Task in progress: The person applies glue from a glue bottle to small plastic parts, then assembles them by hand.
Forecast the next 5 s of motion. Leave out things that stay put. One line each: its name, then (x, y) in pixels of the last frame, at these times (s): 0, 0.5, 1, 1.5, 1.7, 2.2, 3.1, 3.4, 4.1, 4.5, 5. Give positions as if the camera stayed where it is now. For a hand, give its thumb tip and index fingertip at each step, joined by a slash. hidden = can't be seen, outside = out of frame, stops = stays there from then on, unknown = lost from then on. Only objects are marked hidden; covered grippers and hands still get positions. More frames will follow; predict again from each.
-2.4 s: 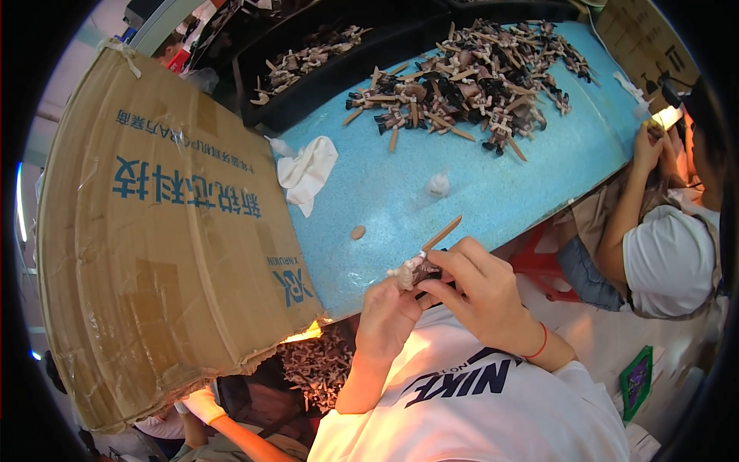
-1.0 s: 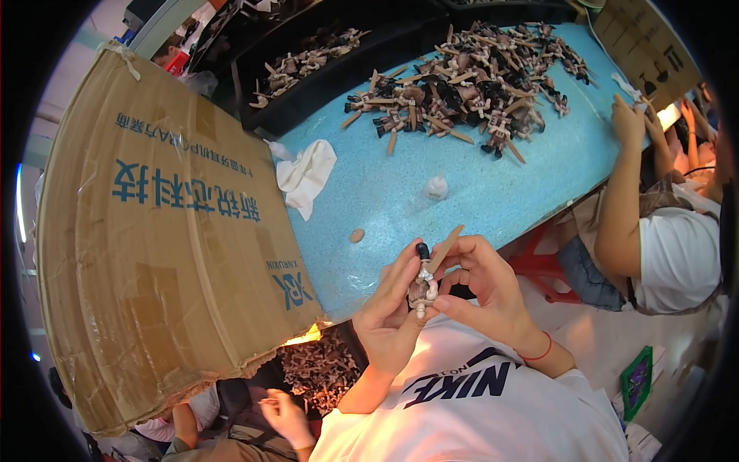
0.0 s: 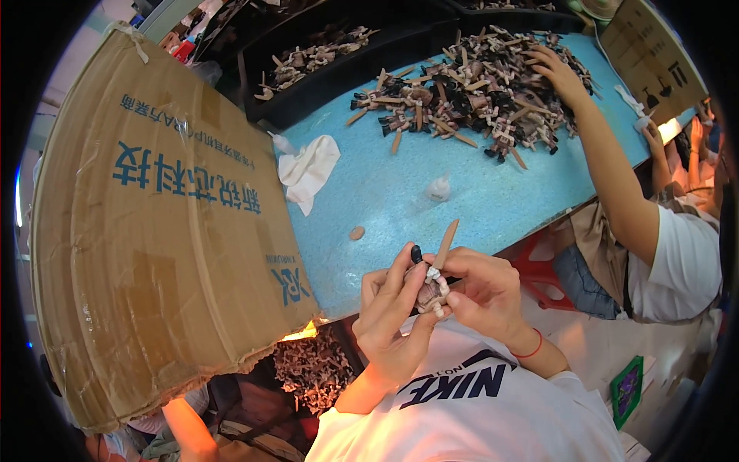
plastic figurine with sword: (431, 290) (430, 285) (430, 270) (434, 256) (436, 253) (437, 257) (435, 267) (436, 268) (444, 276) (438, 280) (425, 274)
left hand: (438, 307)/(425, 265) (435, 305)/(427, 262) (432, 290)/(427, 248) (445, 270)/(431, 234) (443, 267)/(433, 233) (441, 275)/(430, 235) (384, 264)/(418, 253) (386, 266)/(432, 252) (403, 286)/(456, 256) (406, 294)/(456, 257) (385, 276)/(445, 262)
right hand: (447, 299)/(428, 261) (450, 292)/(431, 254) (446, 281)/(434, 243) (448, 268)/(435, 233) (449, 267)/(436, 234) (451, 271)/(439, 235) (461, 294)/(468, 261) (460, 299)/(466, 266) (456, 292)/(468, 260) (454, 292)/(462, 266) (446, 289)/(451, 269)

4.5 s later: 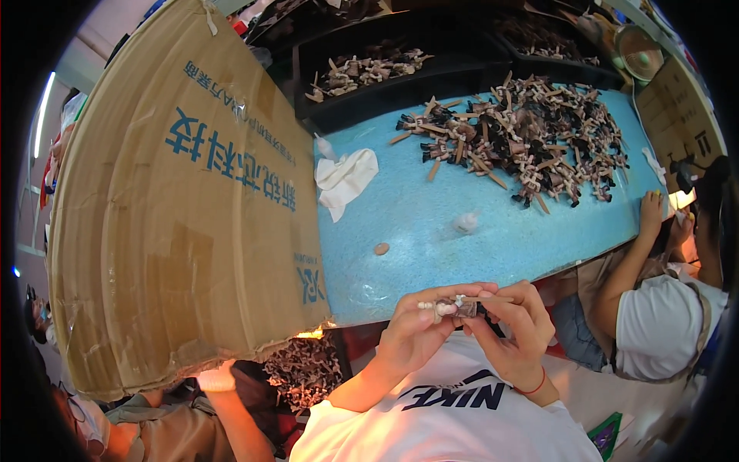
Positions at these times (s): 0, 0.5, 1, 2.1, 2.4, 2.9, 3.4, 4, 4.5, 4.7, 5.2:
plastic figurine with sword: (457, 307) (446, 300) (448, 293) (455, 308) (454, 308) (460, 305) (435, 299) (360, 308) (354, 300) (358, 302) (368, 306)
white cloth: (346, 180) (346, 180) (346, 180) (346, 180) (346, 180) (346, 180) (346, 180) (346, 180) (371, 180) (355, 264) (379, 239)
left hand: (428, 315)/(476, 289) (409, 295)/(465, 292) (409, 281)/(462, 277) (443, 313)/(475, 294) (461, 327)/(473, 285) (463, 322)/(463, 267) (438, 317)/(418, 255) (374, 319)/(327, 278) (367, 309)/(317, 277) (377, 304)/(321, 274) (382, 316)/(303, 276)
right hand: (467, 321)/(481, 298) (461, 317)/(471, 300) (461, 310)/(473, 291) (462, 317)/(477, 297) (462, 309)/(475, 289) (461, 297)/(466, 282) (473, 254)/(470, 232) (373, 178)/(370, 166) (383, 186)/(392, 182) (393, 280)/(407, 270) (385, 288)/(414, 280)

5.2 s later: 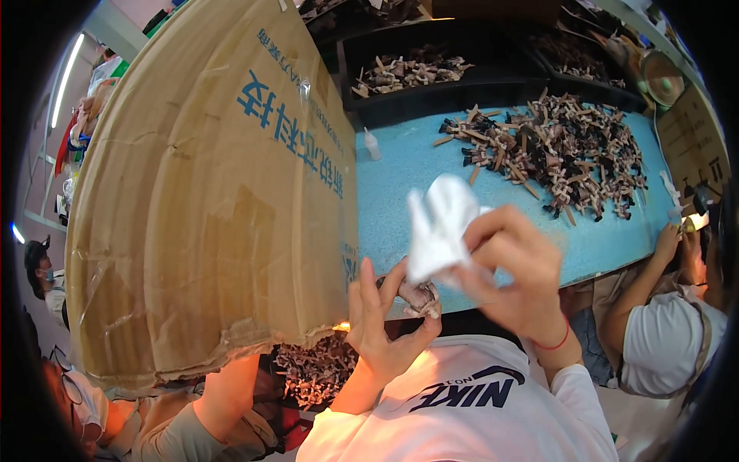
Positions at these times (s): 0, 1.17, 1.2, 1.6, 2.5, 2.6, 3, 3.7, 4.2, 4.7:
plastic figurine with sword: (419, 297) (414, 283) (415, 283) (447, 274) hidden hidden hidden hidden hidden hidden
plastic figurine with sword: hidden hidden hidden hidden hidden hidden hidden (561, 207) (510, 273) (469, 282)
white cloth: (440, 231) (382, 175) stops
left hand: (428, 309)/(360, 261) (407, 294)/(378, 246) (403, 293)/(391, 245) (402, 266)/(459, 249) (434, 148)/(431, 141) (429, 191)/(428, 180) (411, 265)/(412, 256) (451, 273)/(457, 263) (507, 288)/(506, 264) (468, 287)/(469, 279)
right hand: (447, 278)/(478, 270) (429, 208)/(425, 180) (437, 212)/(434, 183) (507, 247)/(509, 216) (575, 256)/(578, 239) (567, 249)/(568, 234) (536, 244)/(536, 227) (554, 222)/(569, 206) (528, 284)/(530, 274) (505, 237)/(512, 222)

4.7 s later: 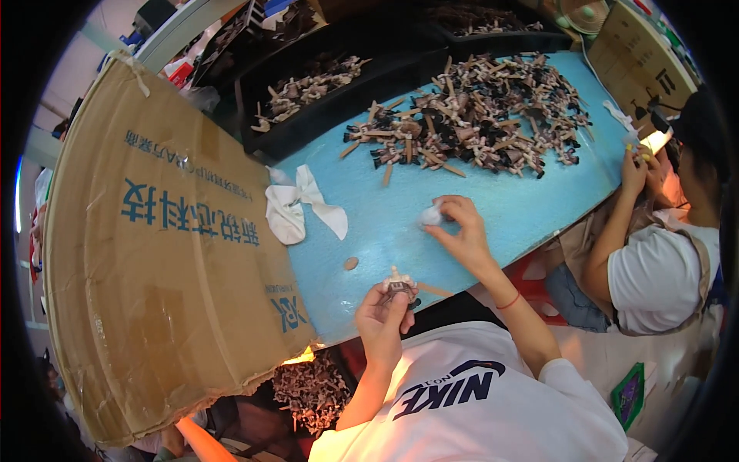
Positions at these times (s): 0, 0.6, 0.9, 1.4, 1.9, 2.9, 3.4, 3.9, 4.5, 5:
plastic figurine with sword: (401, 289) (381, 297) (379, 305) (378, 307) (379, 308) (381, 313) (381, 313) (381, 314) (381, 311) (376, 307)
glue bottle with long nozzle: (431, 217) (482, 316) (467, 330) (452, 341) (450, 343) (462, 333) (465, 338) (455, 341) (463, 324) (462, 223)
left hand: (400, 295)/(401, 285) (392, 300)/(372, 290) (388, 305)/(368, 297) (386, 309)/(368, 300) (389, 310)/(369, 301) (391, 316)/(373, 307) (394, 317)/(376, 307) (393, 318)/(376, 308) (392, 317)/(374, 305) (383, 315)/(374, 305)
right hand: (435, 227)/(437, 209) (485, 333)/(495, 300) (466, 348)/(484, 318) (454, 358)/(474, 331) (451, 360)/(471, 333) (461, 354)/(483, 326) (466, 359)/(484, 329) (460, 363)/(477, 332) (470, 347)/(488, 316) (472, 223)/(463, 211)

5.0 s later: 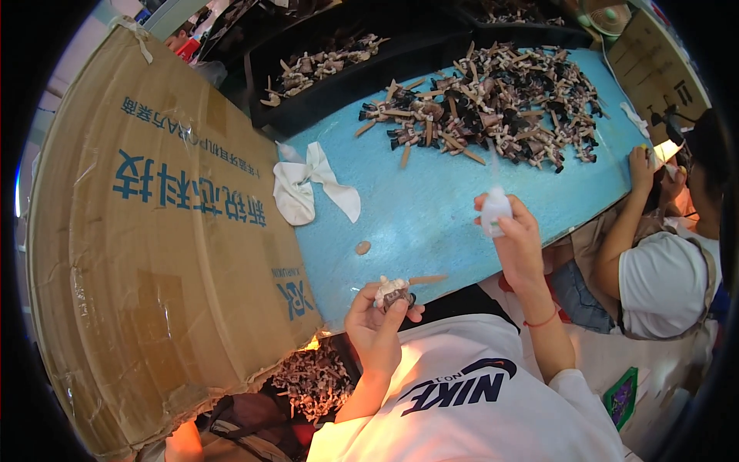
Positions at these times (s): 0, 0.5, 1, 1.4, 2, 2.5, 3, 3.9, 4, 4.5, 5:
plastic figurine with sword: (394, 295) (396, 310) (378, 321) (379, 302) (393, 299) (395, 301) (398, 297) (413, 299) (416, 300) (427, 303) (423, 283)
glue bottle with long nozzle: (495, 211) (464, 175) stops
small oval beige plastic part: (363, 247) (363, 247) (365, 248) (421, 278) (409, 311) (408, 308) (407, 303) hidden hidden hidden hidden
left hand: (401, 303)/(392, 292) (400, 319)/(395, 306) (383, 328)/(379, 320) (386, 305)/(371, 297) (390, 303)/(379, 295) (395, 300)/(383, 297) (391, 298)/(383, 294) (413, 317)/(405, 284) (416, 318)/(408, 284) (428, 323)/(418, 287) (418, 296)/(414, 255)
right hand: (499, 213)/(490, 199) (469, 190)/(473, 170) (371, 251)/(368, 242) (438, 269)/(425, 261) (425, 306)/(416, 291) (420, 302)/(423, 294) (420, 300)/(423, 291) (432, 307)/(426, 263) (435, 308)/(429, 259) (440, 317)/(431, 250) (444, 291)/(436, 243)

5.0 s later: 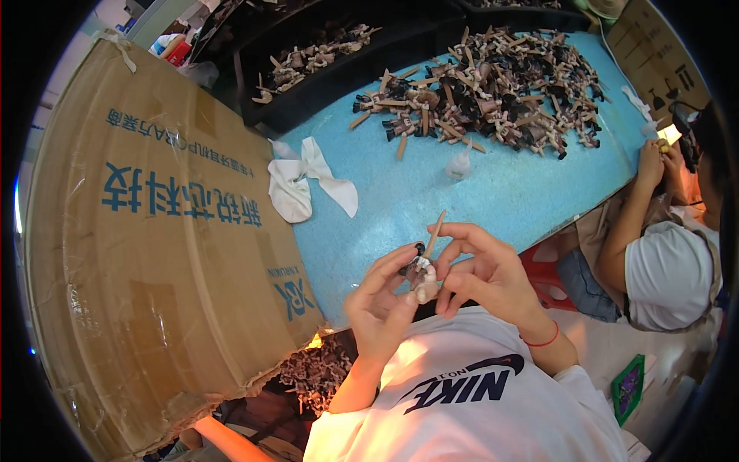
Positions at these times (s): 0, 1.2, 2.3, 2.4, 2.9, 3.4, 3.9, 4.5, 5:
plastic figurine with sword: (423, 277) (433, 286) (439, 300) (441, 299) (452, 288) (456, 277) (461, 276) (466, 283) (460, 281)
left hand: (417, 291)/(412, 249) (388, 285)/(422, 280) (450, 312)/(431, 272) (446, 311)/(435, 272) (452, 304)/(445, 264) (455, 295)/(455, 252) (455, 298)/(460, 256) (457, 306)/(462, 264) (451, 299)/(454, 261)
right hand: (444, 286)/(434, 235) (447, 306)/(453, 274) (453, 311)/(460, 218) (454, 311)/(460, 222) (464, 304)/(466, 238) (470, 292)/(473, 227) (475, 293)/(482, 218) (476, 301)/(493, 217) (472, 301)/(487, 220)

